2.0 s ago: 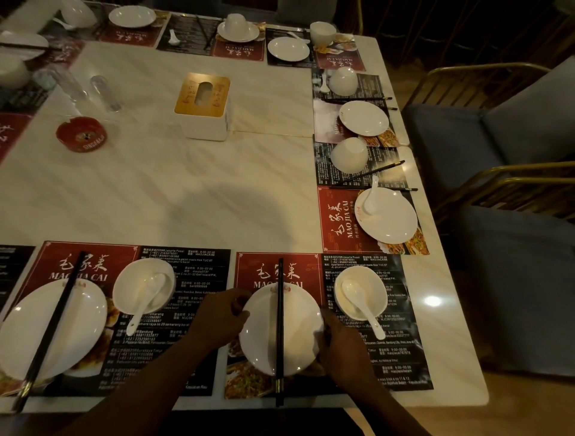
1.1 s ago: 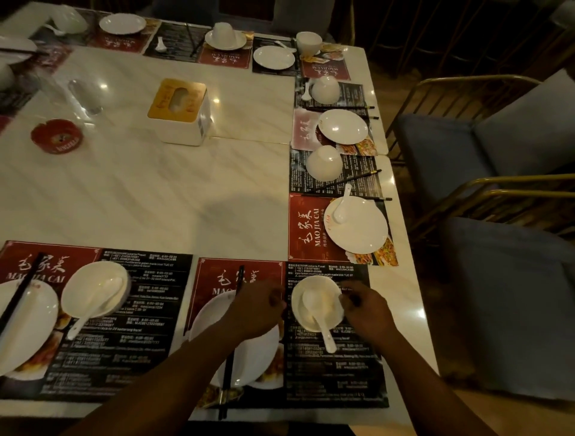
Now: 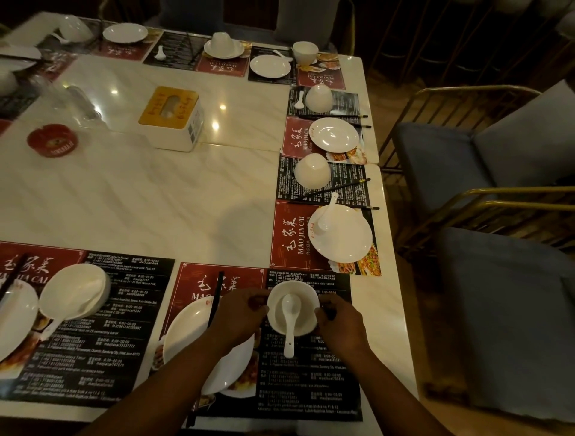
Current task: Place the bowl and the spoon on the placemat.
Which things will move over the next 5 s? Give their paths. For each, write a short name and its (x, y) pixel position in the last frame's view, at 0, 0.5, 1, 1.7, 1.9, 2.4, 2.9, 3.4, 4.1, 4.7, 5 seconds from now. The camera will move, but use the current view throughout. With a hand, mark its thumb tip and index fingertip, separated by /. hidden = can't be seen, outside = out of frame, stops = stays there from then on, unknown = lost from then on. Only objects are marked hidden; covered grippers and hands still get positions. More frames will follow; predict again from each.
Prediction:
white bowl: (313, 171) (313, 171) (313, 171) (313, 171) (313, 171) (313, 171) (313, 171) (313, 171) (309, 174) (306, 154) (303, 159)
left hand: (267, 307)/(274, 290) (264, 303)/(268, 289) (269, 307)/(270, 290) (268, 308)/(272, 292) (269, 308)/(273, 293) (283, 275)/(282, 267) (345, 262)/(341, 252) (347, 240)/(333, 231) (311, 208)/(300, 199) (304, 159)/(292, 150) (298, 156)/(286, 161)
right hand: (317, 310)/(315, 299) (281, 348)/(303, 335) (298, 342)/(316, 327) (313, 323)/(312, 297) (313, 326)/(312, 302) (357, 303)/(354, 299) (407, 256)/(402, 253) (384, 196)/(382, 198) (322, 179)/(301, 154) (312, 138)/(300, 145) (305, 144)/(293, 142)

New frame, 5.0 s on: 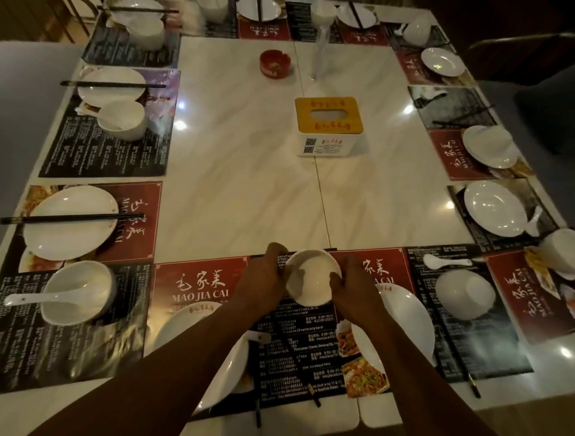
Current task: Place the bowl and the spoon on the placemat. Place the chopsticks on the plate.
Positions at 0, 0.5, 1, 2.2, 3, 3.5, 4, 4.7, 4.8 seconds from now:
white bowl: (312, 277) (313, 271) (310, 265) (315, 270) stops
white soup spoon: (259, 337) (259, 337) (259, 337) (320, 283) (315, 282) stops
black chopstick: (299, 364) (299, 364) (299, 364) (299, 364) (294, 357) (245, 334) (187, 358) stops
black chopstick: (256, 378) (256, 378) (256, 378) (256, 378) (256, 378) (256, 378) (255, 346) (231, 347) (222, 353)
left hand: (293, 262)/(287, 249) (292, 269)/(297, 249) (227, 271)/(229, 253) (208, 305)/(215, 291) (227, 312)/(234, 306) (247, 312)/(247, 321) (187, 329)/(190, 321) (194, 331)/(194, 334) (195, 330)/(194, 332)
right hand: (332, 273)/(333, 257) (332, 268)/(334, 260) (299, 272)/(298, 269) (327, 300)/(335, 297) (278, 344)/(280, 334) (249, 355)/(252, 343) (248, 362)/(250, 356) (225, 363)/(228, 354) (217, 367)/(220, 359)

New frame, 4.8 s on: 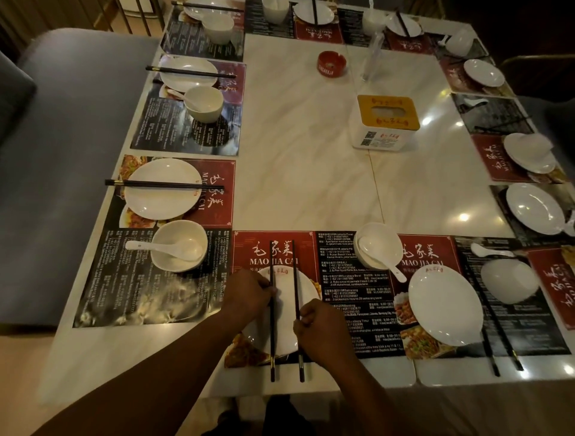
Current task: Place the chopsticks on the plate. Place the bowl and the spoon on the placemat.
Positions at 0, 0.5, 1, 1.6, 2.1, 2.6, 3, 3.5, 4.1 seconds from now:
black chopstick: (272, 311) (273, 308) (273, 308) (279, 307) (279, 308) (280, 309) (279, 311) (282, 336) (282, 336)
black chopstick: (297, 310) (282, 310) (280, 308) (282, 308) (283, 308) (283, 309) (283, 311) (285, 336) (285, 336)
left hand: (276, 288)/(274, 290) (258, 278)/(258, 274) (248, 291)/(251, 281) (246, 296)/(250, 277) (246, 295)/(250, 278) (247, 295)/(250, 276) (247, 295)/(252, 275) (245, 296)/(250, 281) (250, 275)/(256, 273)
right hand: (297, 320)/(299, 313) (280, 321)/(282, 317) (265, 320)/(280, 309) (272, 321)/(283, 310) (272, 318)/(284, 310) (274, 321)/(284, 312) (271, 322)/(283, 316) (318, 308)/(318, 297) (365, 269)/(361, 267)

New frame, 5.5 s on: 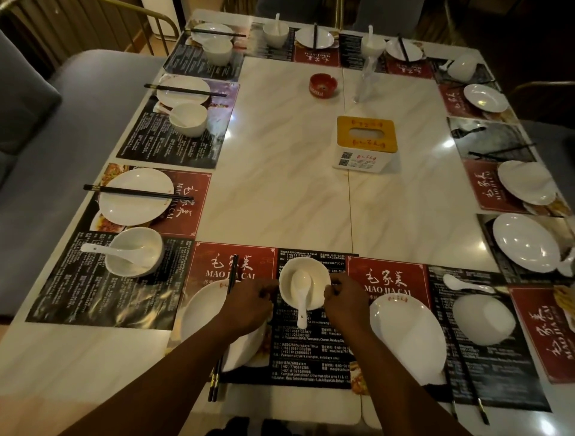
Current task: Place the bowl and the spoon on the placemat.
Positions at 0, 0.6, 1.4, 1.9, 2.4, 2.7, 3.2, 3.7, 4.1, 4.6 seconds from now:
left hand: (263, 298)/(288, 284) (259, 306)/(287, 290) (246, 290)/(260, 281) (235, 294)/(249, 284) (232, 295)/(244, 281) (226, 297)/(238, 284) (271, 291)/(286, 284) (401, 331)/(396, 316) (369, 333)/(367, 316) (365, 334)/(359, 314)
right hand: (328, 286)/(327, 275) (328, 293)/(326, 274) (306, 321)/(315, 317) (310, 323)/(317, 319) (323, 302)/(330, 292) (320, 304)/(326, 292) (355, 343)/(352, 338) (449, 336)/(449, 333) (439, 337)/(438, 333) (443, 340)/(444, 340)

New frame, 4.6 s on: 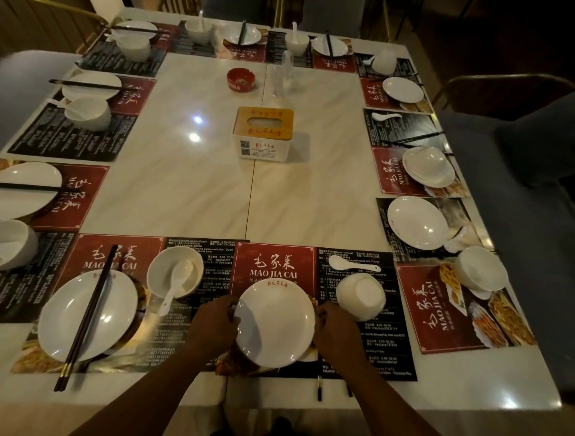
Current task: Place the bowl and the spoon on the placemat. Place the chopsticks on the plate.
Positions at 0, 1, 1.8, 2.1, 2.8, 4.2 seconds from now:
black chopstick: (320, 369) (282, 329) (269, 327) (269, 325) (271, 323) (274, 324)
black chopstick: (349, 390) (349, 390) (343, 350) (327, 328) (280, 324) (275, 323)
left hand: (239, 316)/(238, 298) (282, 302)/(281, 304) (273, 306)/(272, 310) (272, 303)/(271, 306) (270, 297)/(269, 308) (247, 295)/(250, 290)
right hand: (315, 317)/(315, 318) (279, 346)/(283, 333) (337, 343)/(337, 334) (326, 339)/(326, 332) (281, 337)/(284, 326) (265, 335)/(278, 322)

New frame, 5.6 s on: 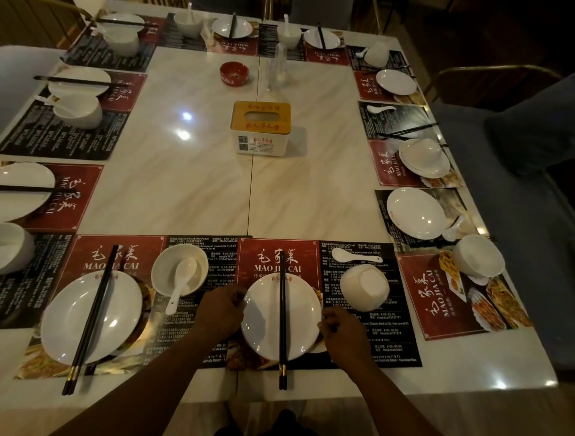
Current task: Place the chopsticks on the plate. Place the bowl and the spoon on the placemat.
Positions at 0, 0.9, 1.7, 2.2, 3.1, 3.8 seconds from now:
white bowl: (365, 287) (365, 287) (360, 281) (353, 289) (355, 283) (355, 282)
white soup spoon: (353, 256) (353, 256) (353, 256) (353, 256) (347, 256) (382, 278)
left hand: (246, 299)/(250, 294) (278, 281)/(283, 273) (339, 273)/(345, 267) (339, 280)/(338, 283) (338, 270)/(340, 265) (336, 269)/(335, 259)
right hand: (321, 324)/(322, 313) (357, 300)/(385, 276) (372, 275)/(362, 261) (368, 275)/(367, 277) (366, 265)/(360, 254) (390, 295)/(388, 286)

